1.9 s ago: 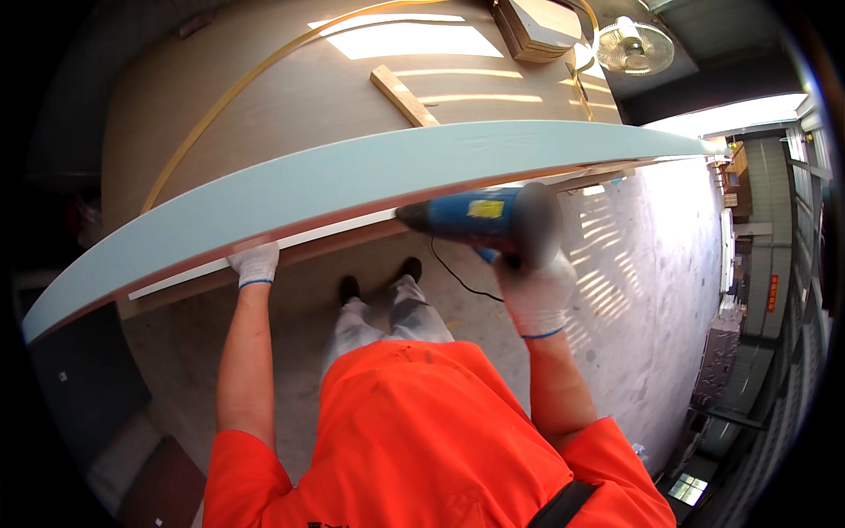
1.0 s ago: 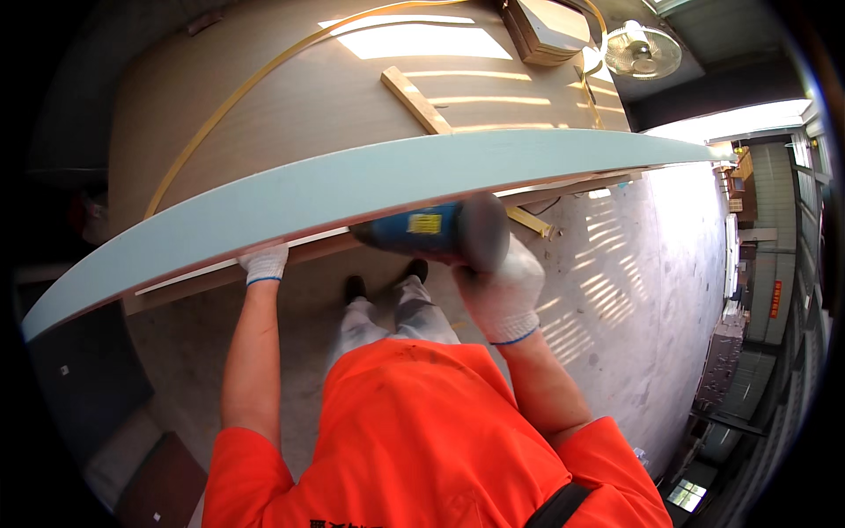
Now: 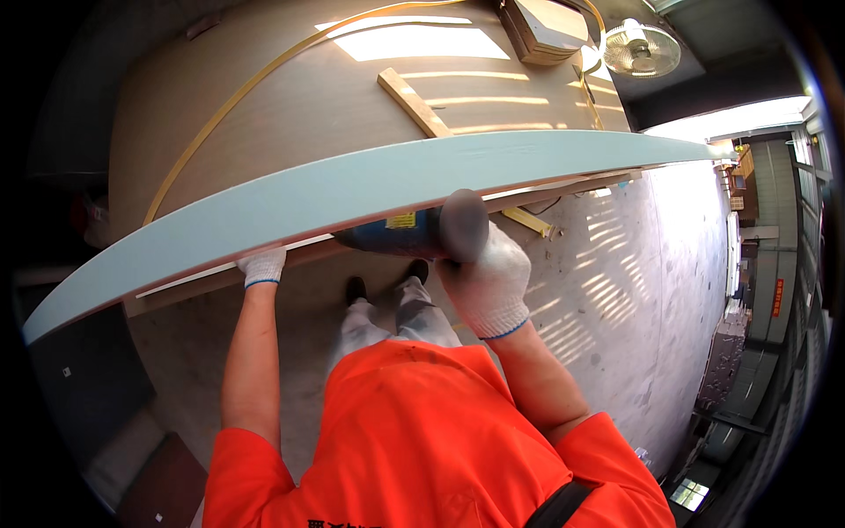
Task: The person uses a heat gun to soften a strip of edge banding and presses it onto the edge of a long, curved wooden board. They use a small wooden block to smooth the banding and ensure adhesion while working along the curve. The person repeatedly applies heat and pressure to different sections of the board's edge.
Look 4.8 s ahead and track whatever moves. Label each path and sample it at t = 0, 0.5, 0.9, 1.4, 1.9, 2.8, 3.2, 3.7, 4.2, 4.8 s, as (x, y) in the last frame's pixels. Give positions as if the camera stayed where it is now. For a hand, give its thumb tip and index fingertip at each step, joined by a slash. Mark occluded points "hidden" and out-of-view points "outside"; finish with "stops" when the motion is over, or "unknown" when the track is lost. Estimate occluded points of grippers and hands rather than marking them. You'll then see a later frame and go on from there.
blue heat gun: (407, 232) (470, 225) (498, 220) (434, 232) (559, 135) (536, 111) stops
small wooden block: (413, 103) (413, 103) (413, 103) (413, 103) (413, 103) (373, 179) (360, 275) (327, 226) (397, 215) (354, 227)
long board with curved cutout: (385, 178) (386, 194) (387, 194) (409, 180) (471, 265) (331, 164) stops
left hand: (270, 221)/(260, 210) (272, 227)/(261, 213) (271, 224)/(263, 211) (273, 218)/(263, 211) (256, 217)/(250, 211) (267, 212)/(259, 205) (322, 238)/(311, 218) (265, 199)/(252, 196) (272, 209)/(256, 202) (261, 221)/(244, 206)
right hand: (457, 251)/(466, 240) (500, 252)/(507, 242) (523, 247)/(530, 238) (486, 253)/(501, 223) (564, 164)/(566, 171) (397, 213)/(391, 168) (360, 235)/(338, 226) (338, 265)/(330, 221) (391, 236)/(389, 195) (461, 213)/(468, 184)

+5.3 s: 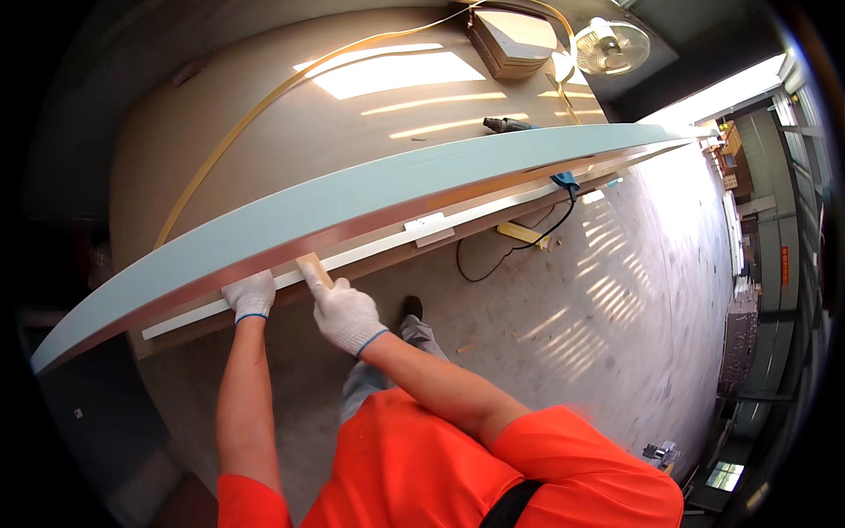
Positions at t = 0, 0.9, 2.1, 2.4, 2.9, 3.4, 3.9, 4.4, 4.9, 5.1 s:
small wooden block: (317, 273) (505, 195) (471, 227) (355, 260) (383, 239) (532, 219) (615, 232) (647, 182) (646, 175) (640, 178)
long board with curved cutout: (370, 193) (370, 193) (370, 193) (370, 193) (370, 193) (370, 193) (370, 193) (557, 179) (559, 185) (560, 178)
left hand: (262, 252)/(246, 247) (246, 262)/(229, 250) (246, 319)/(213, 298) (200, 331)/(167, 315) (193, 334)/(164, 316) (363, 282)/(328, 247) (484, 240)/(469, 201) (477, 221)/(476, 210) (454, 225)/(452, 216) (454, 227)/(451, 222)
right hand: (332, 298)/(320, 257) (498, 219)/(504, 201) (461, 235)/(470, 198) (358, 280)/(344, 238) (386, 267)/(378, 229) (526, 242)/(544, 212) (609, 227)/(613, 221) (649, 174)/(642, 168) (650, 161)/(642, 160) (645, 161)/(637, 160)

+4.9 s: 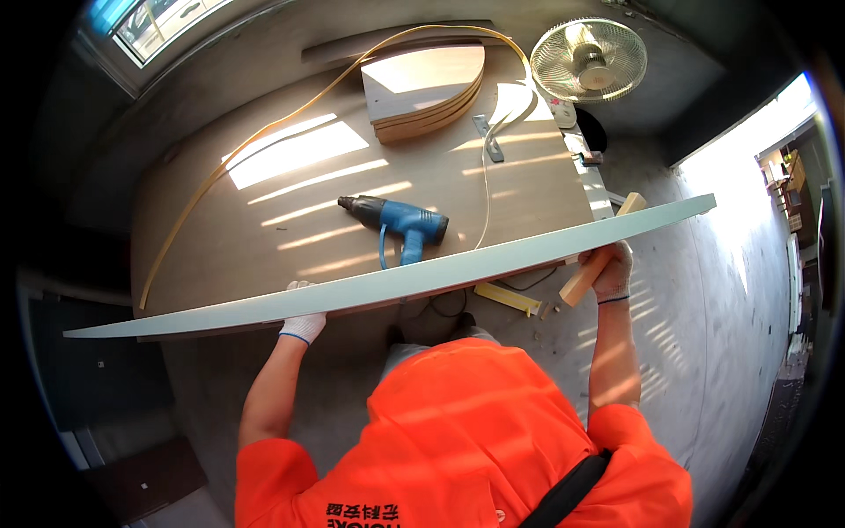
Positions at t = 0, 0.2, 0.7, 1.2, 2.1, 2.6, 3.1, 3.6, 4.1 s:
blue heat gun: (403, 220) (403, 220) (403, 220) (403, 220) (390, 202) (506, 338) (575, 396) (600, 391) (575, 398)
small wooden block: (598, 259) (589, 261) (578, 277) (563, 220) (558, 226) stops
long board with curved cutout: (429, 276) (426, 267) (378, 242) (414, 265) (315, 212) stops
left hand: (323, 303)/(322, 295) (322, 305)/(319, 300) (312, 304)/(310, 302) (302, 305)/(300, 295) (377, 224)/(382, 234) (447, 428)/(469, 408) unknown
right hand: (610, 235)/(598, 233) (604, 234)/(593, 233) (592, 233)/(579, 229) (560, 227)/(563, 226) (482, 312)/(476, 306) (491, 373)/(506, 354) (536, 421)/(549, 413) (561, 421)/(577, 411) (550, 420)/(554, 417)

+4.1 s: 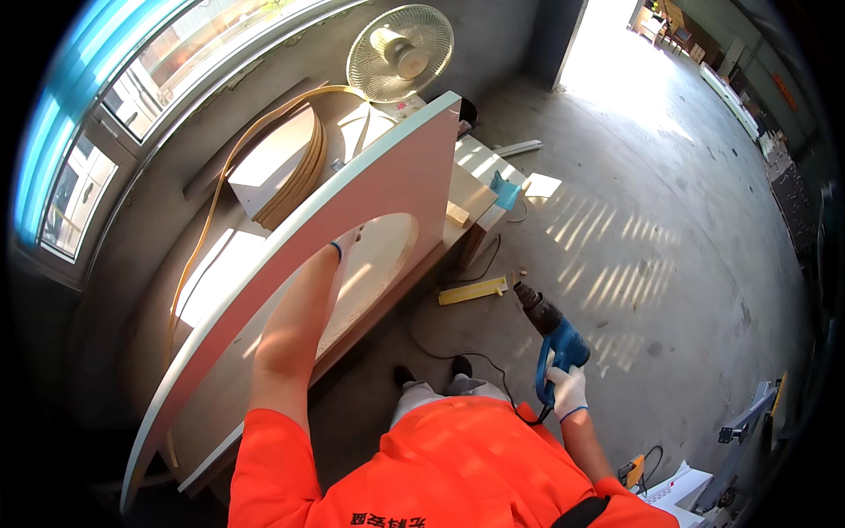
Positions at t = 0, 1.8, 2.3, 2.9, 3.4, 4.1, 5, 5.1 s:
blue heat gun: (557, 335) (340, 354) (333, 349) (322, 338) (293, 342) (324, 339) (302, 344) (316, 344)
long edge banding strip: (234, 149) (98, 304) (114, 337) (121, 352) (108, 326) (106, 324) (115, 344) (115, 345)
left hand: (359, 215)/(356, 215) (110, 417)/(127, 415) (110, 426)/(124, 426) (114, 430)/(128, 432) (118, 424)/(132, 429) (118, 428)/(131, 430) stops
right hand: (550, 369)/(552, 363) (366, 372)/(380, 357) (361, 362)/(372, 343) (354, 352)/(363, 332) (327, 358)/(333, 340) (353, 353)/(362, 336) (334, 358)/(338, 335) (347, 357)/(354, 337)

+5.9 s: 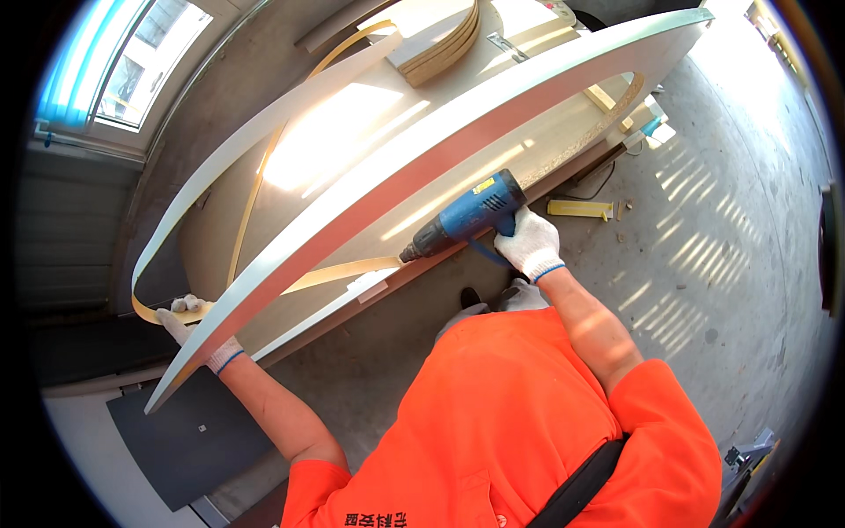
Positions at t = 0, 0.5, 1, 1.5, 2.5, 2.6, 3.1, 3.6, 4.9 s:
blue heat gun: (473, 214) (468, 209) (453, 203) (439, 201) (473, 213) (472, 212) (475, 215) (467, 203) (460, 190)
left hand: (158, 310)/(180, 308) (159, 310)/(181, 307) (161, 309)/(182, 309) (169, 305)/(185, 306) (160, 312)/(181, 309) (159, 312)/(179, 308) (160, 313)/(180, 308) (166, 308)/(189, 304) (183, 290)/(202, 292)
right hand: (502, 235)/(513, 218) (499, 234)/(508, 209) (488, 230)/(496, 205) (474, 225)/(487, 199) (501, 237)/(512, 214) (502, 237)/(511, 213) (502, 238)/(512, 216) (497, 227)/(506, 204) (502, 216)/(508, 188)

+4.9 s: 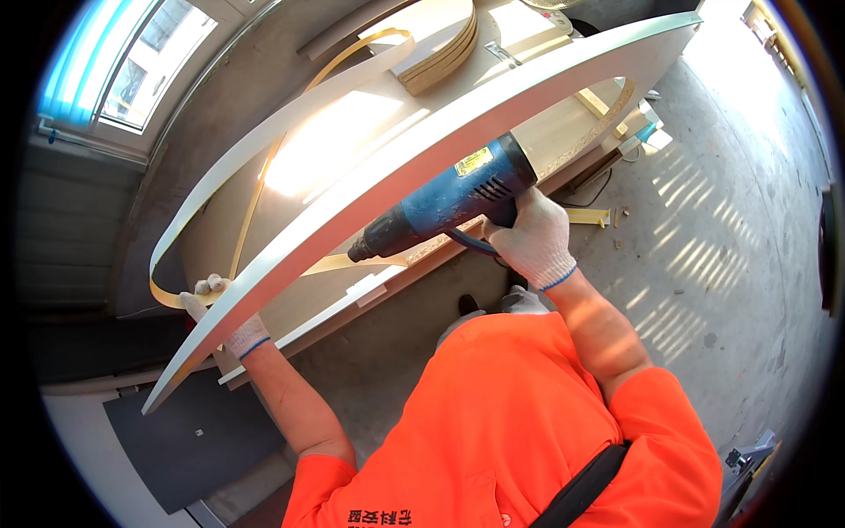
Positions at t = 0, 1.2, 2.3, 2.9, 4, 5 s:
blue heat gun: (456, 194) (473, 219) (468, 189) (494, 183) (475, 168) (467, 210)
long edge banding strip: (197, 198) (176, 202) (205, 220) (210, 217) (208, 118) (209, 105)
left hand: (184, 289)/(204, 291) (160, 312)/(178, 306) (187, 275)/(224, 273) (195, 264)/(265, 235) (182, 220)/(252, 229) (193, 222)/(225, 203)
right hand: (497, 219)/(502, 192) (500, 241)/(511, 219) (496, 221)/(509, 197) (523, 215)/(537, 191) (509, 201)/(520, 174) (499, 233)/(507, 214)

